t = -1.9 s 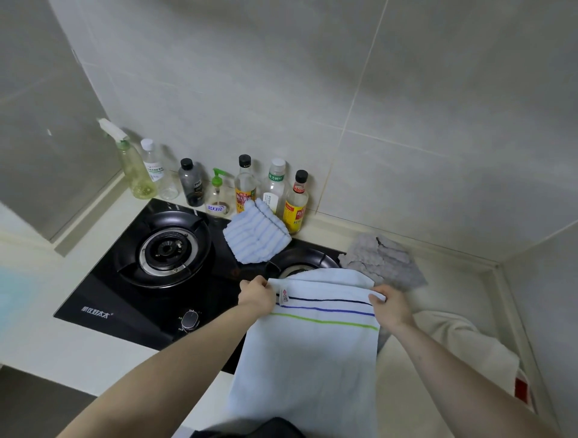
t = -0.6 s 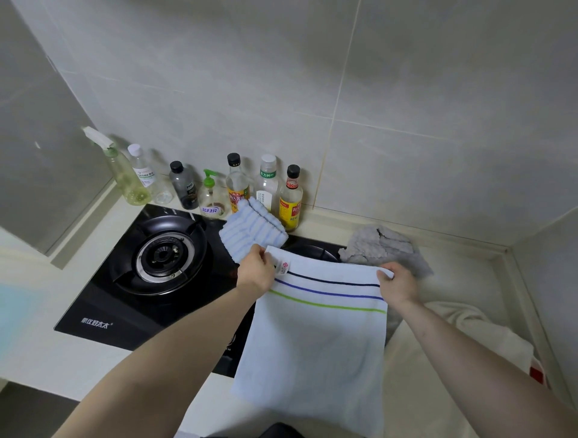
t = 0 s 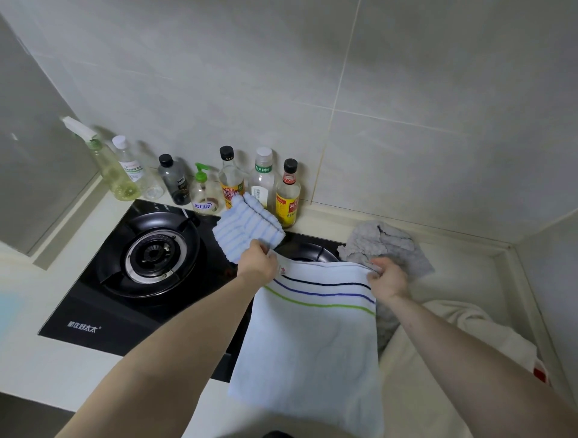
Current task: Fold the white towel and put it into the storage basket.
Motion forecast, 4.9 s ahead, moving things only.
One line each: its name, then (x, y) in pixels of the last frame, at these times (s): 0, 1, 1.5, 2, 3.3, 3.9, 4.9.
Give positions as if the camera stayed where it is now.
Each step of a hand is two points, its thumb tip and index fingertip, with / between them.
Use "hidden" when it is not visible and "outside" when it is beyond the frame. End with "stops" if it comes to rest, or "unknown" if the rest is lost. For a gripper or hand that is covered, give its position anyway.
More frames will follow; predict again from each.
light blue towel with thin colored stripes: (312, 343) (311, 339) (316, 349) (313, 372) (308, 383) (314, 380) (310, 383)
left hand: (270, 252)/(263, 252) (276, 258)/(282, 260) (272, 265)/(260, 267) (254, 300)/(261, 304) (246, 403)/(266, 379) (276, 408)/(295, 377) (259, 339)/(254, 347)
right hand: (371, 275)/(369, 265) (361, 278)/(362, 280) (377, 288)/(384, 291) (387, 336)/(380, 337) outside/(352, 426) (355, 416)/(351, 397) (362, 380)/(367, 373)

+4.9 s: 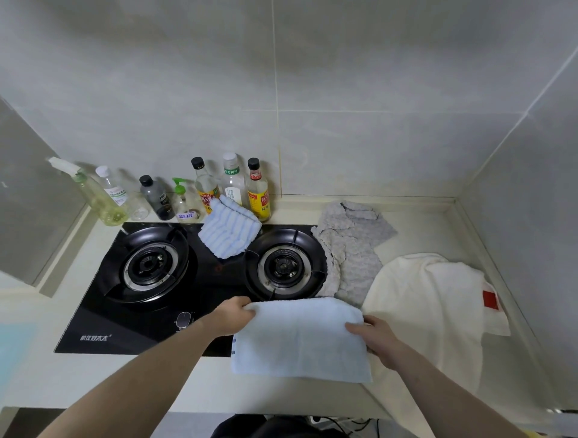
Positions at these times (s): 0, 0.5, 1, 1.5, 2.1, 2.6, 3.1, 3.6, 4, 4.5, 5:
light blue towel with thin colored stripes: (302, 339) (309, 341) (318, 345) (285, 343) (270, 354) (272, 341) (272, 344) (273, 346) (279, 342) (283, 351) (287, 351)
left hand: (252, 311)/(248, 318) (255, 310)/(255, 293) (297, 359)/(315, 331) (250, 340)/(265, 333) (249, 333)/(250, 319) (255, 353)/(261, 325) (252, 317)/(243, 298) (255, 313)/(261, 306) (258, 325)/(260, 321) (249, 368)/(262, 362) (274, 351)/(259, 361)
right hand: (344, 327)/(350, 323) (355, 326)/(357, 321) (347, 335)/(347, 329) (307, 331)/(302, 324) (263, 326)/(272, 305) (282, 357)/(280, 332) (299, 324)/(307, 306) (301, 322)/(300, 315) (306, 329)/(305, 322) (305, 368)/(305, 364) (298, 361)/(310, 359)

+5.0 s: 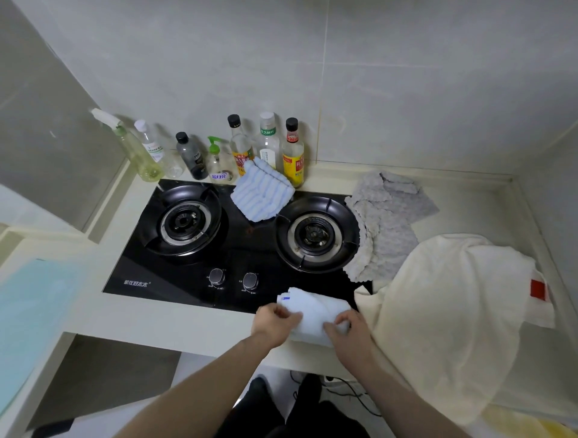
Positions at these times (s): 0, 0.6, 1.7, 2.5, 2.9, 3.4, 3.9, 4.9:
light blue towel with thin colored stripes: (313, 316) (234, 348) outside hidden hidden hidden hidden hidden
left hand: (301, 315)/(286, 321) (212, 361)/(189, 358) outside unknown
right hand: (324, 326)/(337, 326) (248, 359)/(267, 326) outside unknown

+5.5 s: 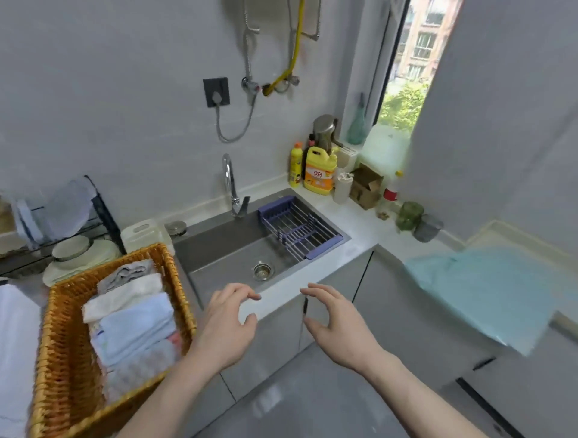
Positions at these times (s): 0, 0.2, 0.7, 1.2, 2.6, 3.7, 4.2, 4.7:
left hand: (251, 313)/(261, 298) (348, 321)/(364, 308) (577, 370)/outside outside outside outside outside unknown
right hand: (307, 317)/(302, 290) (413, 342)/(409, 313) outside outside outside unknown

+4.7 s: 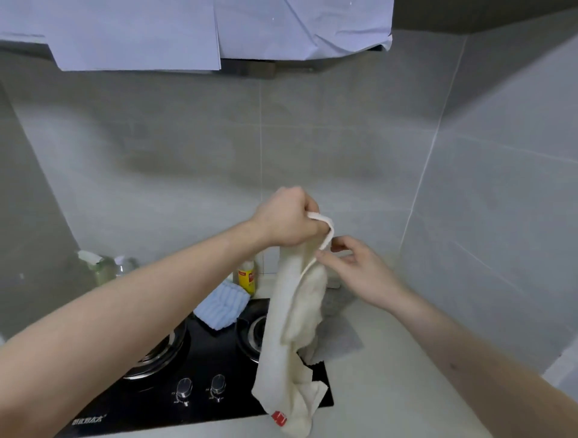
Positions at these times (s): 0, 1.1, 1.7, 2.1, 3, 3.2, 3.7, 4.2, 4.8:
cream white towel with red printed band: (294, 325) (284, 286) (290, 277) (295, 235) (258, 308) (248, 351) outside (239, 437) (259, 409)
left hand: (323, 223)/(308, 230) (258, 176)/(240, 187) (233, 160)/(232, 167) (214, 114)/(222, 127) (143, 255)/(154, 264) (113, 325)/(130, 335) outside outside (189, 372)/(183, 390)
right hand: (317, 252)/(324, 247) (365, 192)/(360, 201) (367, 173)/(358, 179) (373, 120)/(362, 123) (334, 261)/(334, 281) (326, 326)/(336, 351) outside outside (313, 358)/(318, 363)

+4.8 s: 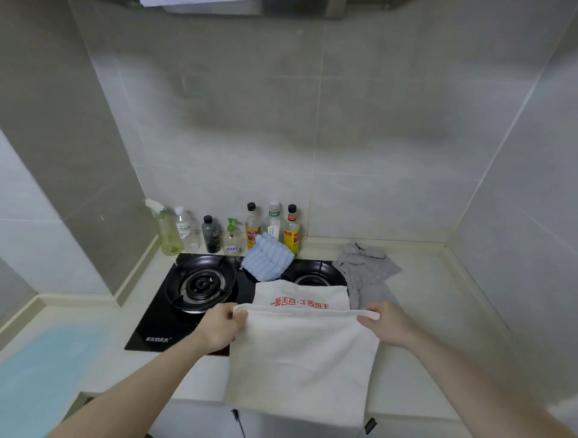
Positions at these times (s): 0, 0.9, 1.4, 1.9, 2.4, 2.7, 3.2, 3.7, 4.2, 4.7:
cream white towel with red printed band: (303, 354) (299, 325) (299, 317) (298, 317) (297, 320) (297, 320) (297, 320) (298, 317) (299, 324) (301, 343)
left hand: (244, 313)/(238, 327) (252, 275)/(248, 281) (253, 271)/(250, 275) (254, 271)/(252, 274) (262, 286)/(262, 274) (268, 288)/(273, 276) (271, 281)/(271, 283) (266, 272)/(271, 273) (264, 280)/(266, 279) (260, 330)/(262, 325)
right hand: (359, 318)/(365, 323) (351, 283)/(353, 282) (349, 280)/(350, 279) (347, 279)/(347, 280) (343, 286)/(341, 275) (333, 285)/(331, 276) (338, 288)/(334, 285) (341, 276)/(335, 274) (346, 286)/(341, 283) (353, 338)/(346, 333)

